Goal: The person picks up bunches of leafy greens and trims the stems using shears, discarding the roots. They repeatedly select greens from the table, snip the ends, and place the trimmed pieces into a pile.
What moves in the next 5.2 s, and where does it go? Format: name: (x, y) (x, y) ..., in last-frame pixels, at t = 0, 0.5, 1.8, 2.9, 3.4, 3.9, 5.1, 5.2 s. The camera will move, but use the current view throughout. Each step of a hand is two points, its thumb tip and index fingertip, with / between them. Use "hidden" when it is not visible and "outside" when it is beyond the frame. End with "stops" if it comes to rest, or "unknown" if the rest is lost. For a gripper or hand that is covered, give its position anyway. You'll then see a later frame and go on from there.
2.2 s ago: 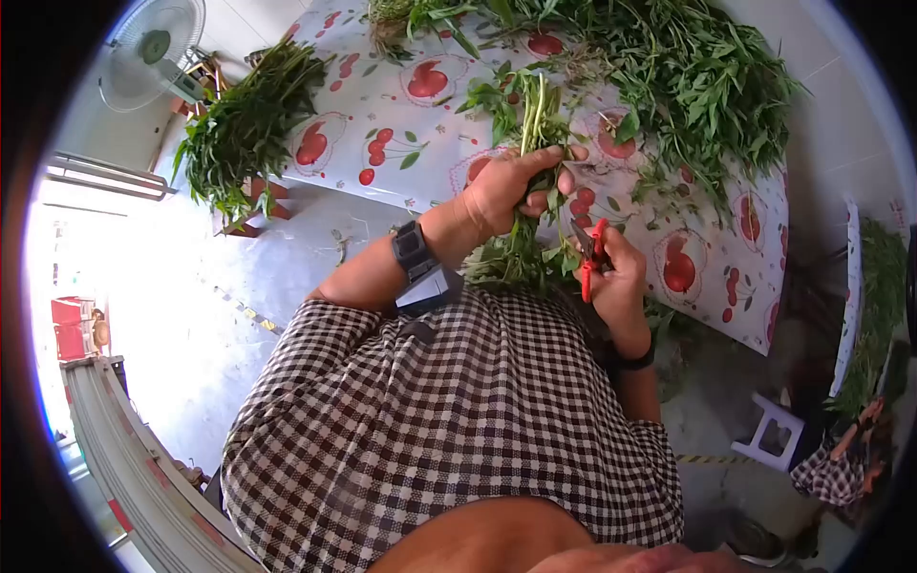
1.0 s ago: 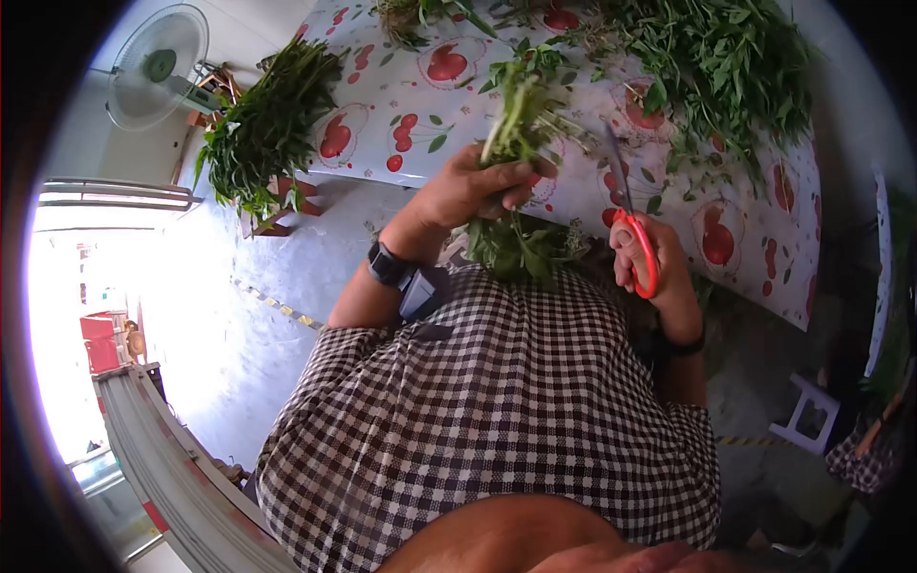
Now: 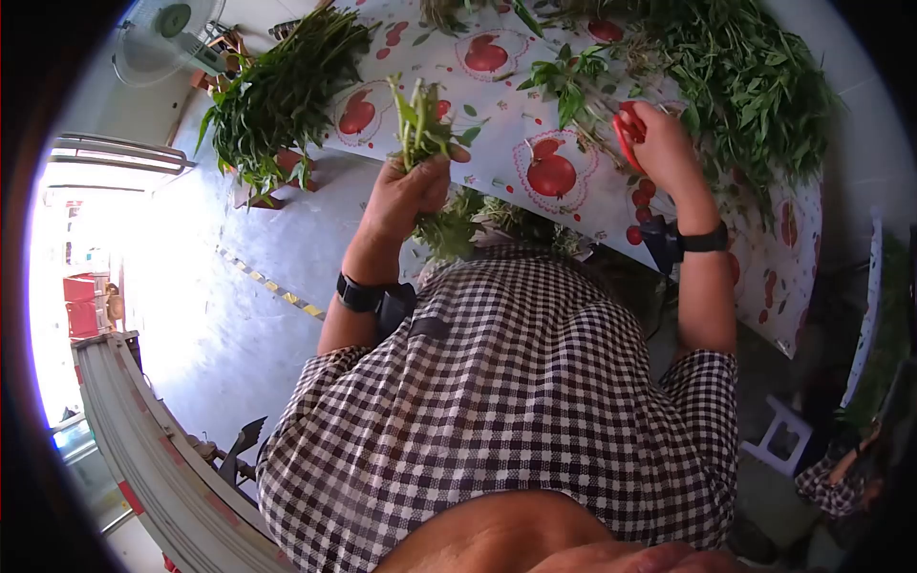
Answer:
red-handled shears: (619, 123) (634, 140) (641, 219) (599, 106) (583, 91) (684, 119) (616, 141) (614, 134)
bunch of leafy greens: (433, 175) (524, 168) (539, 165) (480, 155) (446, 150) (470, 158) (530, 154) (529, 157)
loose leafy sprig: (567, 80) (593, 98) hidden (549, 140) (548, 128) (640, 187) hidden hidden
left hand: (441, 152)/(462, 156) (564, 177)/(589, 146) (556, 166)/(565, 163) (466, 110)/(478, 103) (435, 113)/(450, 108) (465, 105)/(482, 101) (540, 104)/(543, 121) (540, 108)/(541, 125)
right hand: (630, 132)/(633, 117) (612, 175)/(614, 150) (637, 230)/(624, 240) (589, 135)/(597, 124) (580, 101)/(589, 90) (652, 135)/(659, 125) (632, 128)/(594, 167) (627, 122)/(598, 160)

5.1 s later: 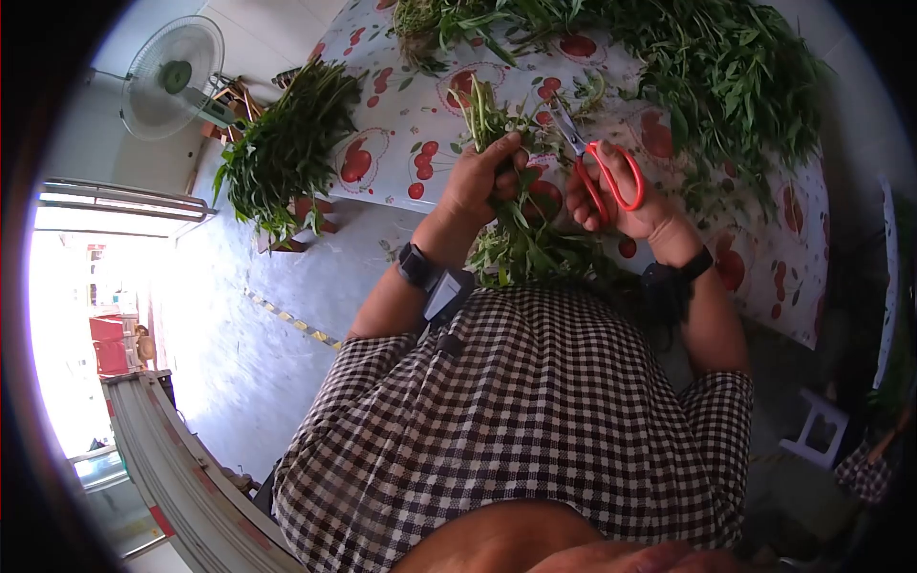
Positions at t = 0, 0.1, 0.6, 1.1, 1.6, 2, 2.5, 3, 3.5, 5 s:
red-handled shears: (590, 158) (587, 151) (649, 143) (650, 213) (650, 180) (609, 225) (571, 256) (600, 147) (488, 189) (484, 143)
bunch of leafy greens: (510, 183) (509, 186) (456, 208) (392, 238) (466, 219) (519, 208) (549, 213) (448, 226) (344, 287) (269, 122)
left hand: (512, 134)/(518, 150) (513, 138)/(517, 155) (426, 145)/(437, 157) (374, 198)/(393, 187) (466, 188)/(486, 165) (541, 171)/(563, 171) (564, 189)/(573, 204) (426, 174)/(435, 184) (308, 257)/(314, 255) (325, 80)/(302, 76)
right hand: (603, 142)/(574, 186) (597, 137)/(576, 179) (641, 155)/(633, 165) (650, 210)/(653, 196) (664, 196)/(665, 179) (627, 211)/(628, 206) (582, 244)/(582, 230) (599, 165)/(599, 143) (496, 182)/(497, 171) (493, 159)/(492, 140)

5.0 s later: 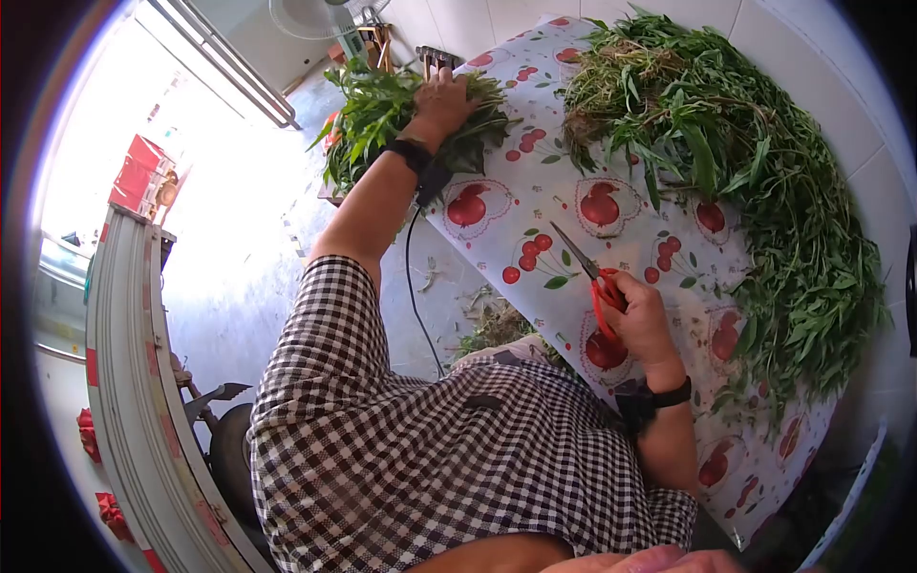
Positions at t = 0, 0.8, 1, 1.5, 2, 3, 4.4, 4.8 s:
red-handled shears: (598, 279) (596, 276) (596, 274) (601, 277) (738, 284) (780, 164) (766, 174) (798, 171)
bunch of leafy greens: (408, 107) (410, 135) stops
leafy stalks with brown root clump: hidden hidden hidden hidden hidden (703, 125) (696, 160) (726, 129)
left hand: (481, 102)/(462, 81) (375, 55)/(392, 52) (374, 82)/(393, 73) (477, 97)/(481, 93) (604, 306)/(613, 303) (593, 321)/(602, 316) (589, 318)/(599, 313) (587, 316)/(595, 311)
right hand: (598, 299)/(605, 280) (598, 302)/(602, 277) (599, 300)/(604, 281) (604, 297)/(607, 272) (722, 283)/(719, 282) (776, 183)/(794, 167) (769, 181)/(780, 168) (800, 171)/(810, 161)

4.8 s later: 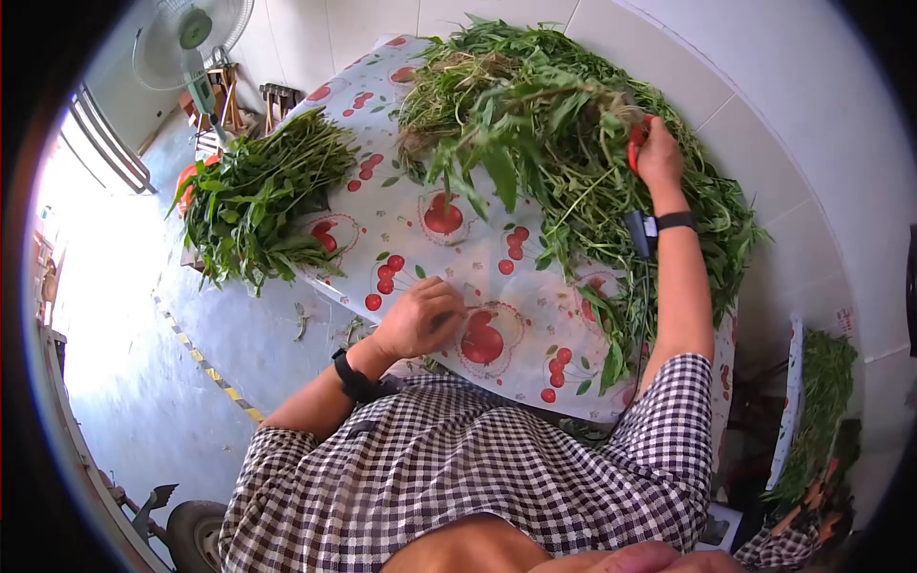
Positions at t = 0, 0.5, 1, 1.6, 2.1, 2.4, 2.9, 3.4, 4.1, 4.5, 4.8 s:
red-handled shears: (636, 138) (598, 208) (612, 235) (623, 302) (606, 325) (686, 327) (644, 323) (600, 358) (587, 379) (620, 364) (596, 363)
leafy stalks with brown root clump: (559, 117) (490, 182) (503, 172) (515, 194) (523, 195) (521, 195) (506, 189) stops
bunch of long-stemmed greens: hidden hidden hidden hidden hidden hidden (494, 186) (501, 291) (479, 350) (504, 386) (517, 371)
left hand: (454, 320)/(460, 313) (455, 319)/(459, 313) (463, 167)/(455, 149) (457, 161)/(453, 154) (552, 254)/(586, 242) (547, 251)/(558, 247) (481, 188)/(485, 194) (492, 291)/(498, 295) (476, 330)/(482, 333) (489, 380)/(498, 374) (515, 382)/(526, 369)
right hand: (638, 137)/(648, 126) (594, 214)/(602, 199) (612, 240)/(613, 220) (600, 308)/(614, 280) (600, 332)/(611, 299) (668, 318)/(672, 317) (624, 316)/(631, 312) (585, 384)/(566, 355) (579, 390)/(556, 372) (584, 361)/(591, 359) (556, 369)/(562, 362)

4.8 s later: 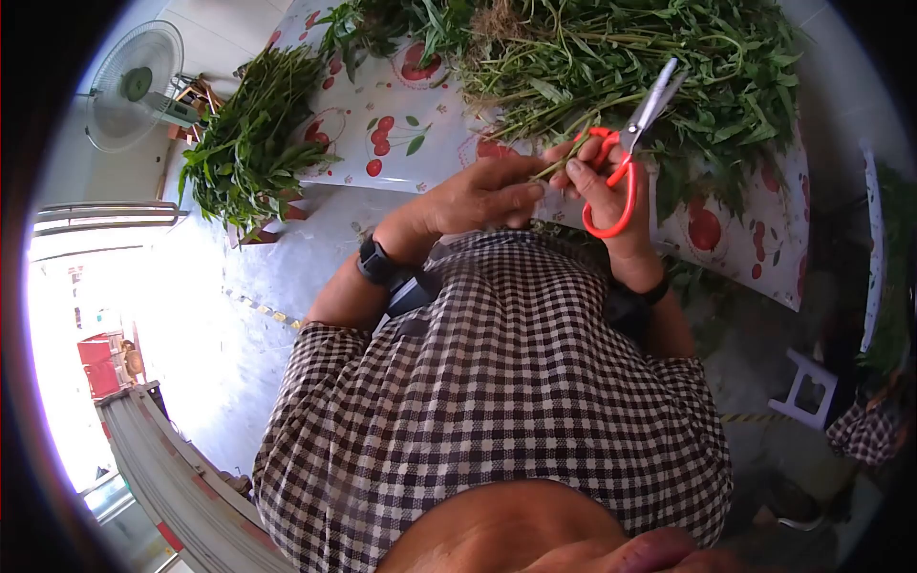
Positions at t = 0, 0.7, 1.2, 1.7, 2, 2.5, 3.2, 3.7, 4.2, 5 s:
red-handled shears: (628, 146) (618, 91) (531, 87) (630, 123) (562, 167) (512, 168) (598, 103) (548, 91) (499, 71) (668, 54)
bunch of long-stemmed greens: (533, 179) (374, 199) (463, 146) (358, 143) (392, 156) (411, 174) (267, 237) (398, 200) (441, 129) (352, 96)
left hand: (533, 192)/(548, 178) (364, 180)/(379, 161) (470, 95)/(505, 73) (312, 103)/(344, 98) (378, 115)/(424, 149) (412, 154)/(434, 186) (229, 209)/(263, 205) (399, 161)/(430, 185) (453, 113)/(468, 94) (303, 82)/(328, 66)
right hand: (579, 163)/(584, 154) (633, 86)/(640, 80) (520, 104)/(535, 78) (587, 134)/(588, 136) (570, 211)/(538, 182) (499, 183)/(512, 203) (588, 112)/(593, 102) (567, 96)/(569, 83) (503, 82)/(512, 66) (638, 58)/(637, 50)

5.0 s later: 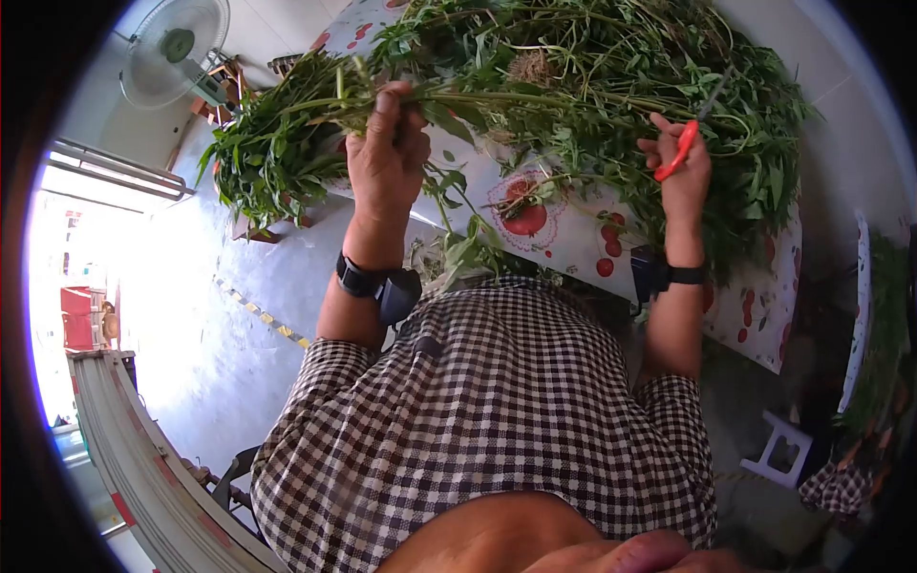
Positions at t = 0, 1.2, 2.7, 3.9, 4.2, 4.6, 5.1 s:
red-handled shears: (691, 132) (625, 141) (605, 161) (624, 232) (638, 252) (639, 266) (657, 217)
bunch of long-stemmed greens: (415, 122) (470, 150) (550, 124) (530, 191) (529, 216) (533, 235) (534, 235)
left hand: (373, 96)/(399, 87) (409, 72)/(428, 71) (555, 89)/(561, 88) (541, 187)/(547, 184) (542, 215)/(549, 214) (548, 243)/(555, 244) (553, 234)/(561, 238)
right hand: (664, 133)/(664, 125) (611, 179)/(589, 150) (577, 174)/(578, 157) (622, 236)/(615, 259) (633, 257)/(622, 271) (626, 278)/(622, 278) (619, 225)/(627, 218)

